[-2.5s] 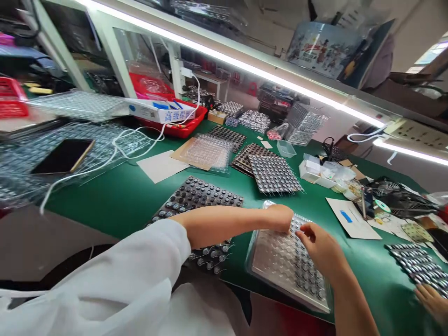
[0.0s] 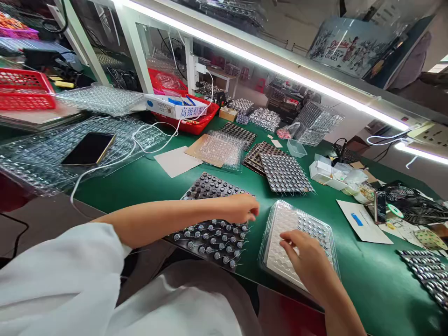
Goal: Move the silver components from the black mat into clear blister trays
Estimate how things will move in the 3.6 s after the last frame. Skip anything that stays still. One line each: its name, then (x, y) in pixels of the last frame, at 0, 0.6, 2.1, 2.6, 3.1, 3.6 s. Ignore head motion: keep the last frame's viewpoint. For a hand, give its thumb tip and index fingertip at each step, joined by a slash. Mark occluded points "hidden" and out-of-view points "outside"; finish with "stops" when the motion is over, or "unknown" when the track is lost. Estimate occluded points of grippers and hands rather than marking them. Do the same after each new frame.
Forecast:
small round silver component: hidden hidden hidden (221, 213) (230, 212) (286, 233)
small round silver component: hidden hidden hidden (230, 220) (241, 220) (311, 253)
left hand: (255, 221)/(256, 218) (239, 228)/(239, 224) (269, 217)/(273, 213) (219, 216)/(222, 213) (230, 213)/(230, 212) (286, 237)/(286, 238)
right hand: (283, 241)/(279, 240) (250, 226)/(251, 227) (294, 248)/(294, 243) (232, 219)/(233, 220) (241, 221)/(242, 223) (316, 254)/(315, 258)

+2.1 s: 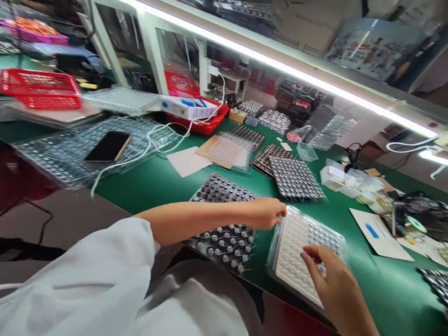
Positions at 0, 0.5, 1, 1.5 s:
small round silver component: hidden (229, 215) (238, 215) (295, 240)
small round silver component: hidden (237, 223) (249, 223) (321, 263)
left hand: (278, 222)/(282, 218) (227, 218)/(230, 215) (238, 215)/(238, 215) (295, 244)/(295, 245)
right hand: (304, 257)/(303, 252) (240, 222)/(240, 222) (249, 224)/(250, 227) (326, 265)/(325, 269)

